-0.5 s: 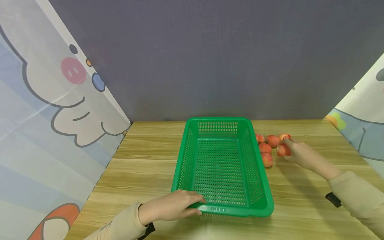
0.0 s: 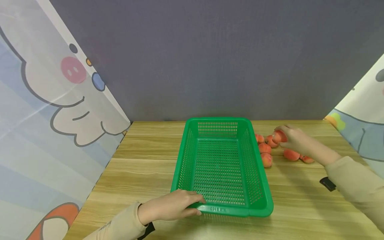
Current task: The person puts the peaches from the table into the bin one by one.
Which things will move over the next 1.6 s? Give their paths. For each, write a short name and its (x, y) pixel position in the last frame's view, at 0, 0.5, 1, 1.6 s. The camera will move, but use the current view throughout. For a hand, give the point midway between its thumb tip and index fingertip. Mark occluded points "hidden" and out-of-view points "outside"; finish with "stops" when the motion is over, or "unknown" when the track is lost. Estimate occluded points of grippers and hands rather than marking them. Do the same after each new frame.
small orange-pink peach: (278, 137) (265, 126) (247, 121) hidden
right hand: (282, 138) (266, 128) (248, 122) unknown

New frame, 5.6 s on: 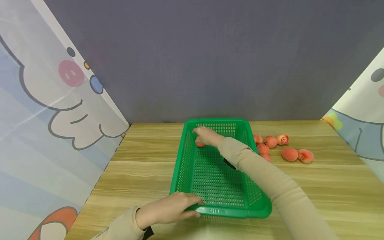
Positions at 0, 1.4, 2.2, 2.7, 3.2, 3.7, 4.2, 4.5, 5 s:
right hand: (193, 138) (204, 135) (231, 130) (249, 128) (267, 129) (281, 133) (291, 141) (292, 144) (289, 149)

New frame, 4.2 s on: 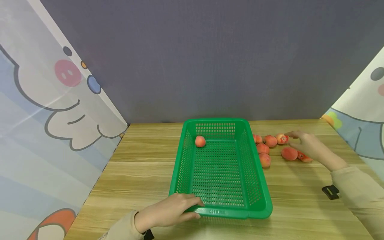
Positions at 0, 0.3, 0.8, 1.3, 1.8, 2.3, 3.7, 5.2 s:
round pink-red peach: (289, 153) (289, 153) (289, 153) (289, 153) (287, 153) (287, 153) (285, 147) (270, 128)
right hand: (291, 141) (292, 144) (288, 148) (287, 152) (288, 155) (287, 155) (288, 149) (273, 133)

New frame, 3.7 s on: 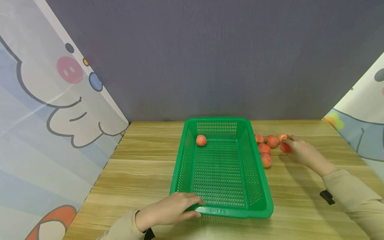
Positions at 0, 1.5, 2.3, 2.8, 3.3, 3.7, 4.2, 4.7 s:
round pink-red peach: (287, 147) (272, 128) (252, 123) (236, 125) (223, 128) (214, 130) (205, 135) (201, 140)
right hand: (289, 150) (275, 133) (252, 126) (236, 129) (222, 132) (214, 135) (204, 139) (199, 142)

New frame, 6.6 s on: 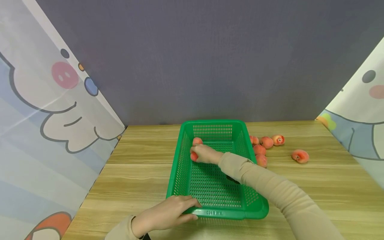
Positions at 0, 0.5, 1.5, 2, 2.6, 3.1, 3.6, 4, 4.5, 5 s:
right hand: (192, 160) (192, 160) (191, 161) (190, 158) (195, 152) (204, 145) (217, 138) (231, 134) (251, 130) (268, 130)

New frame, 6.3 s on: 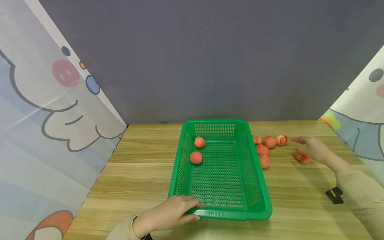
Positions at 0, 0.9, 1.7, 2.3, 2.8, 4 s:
dimpled red peach: (303, 157) (303, 157) (302, 156) (301, 155) (301, 155) (274, 130)
right hand: (299, 145) (305, 155) (305, 159) (304, 159) (304, 157) (274, 132)

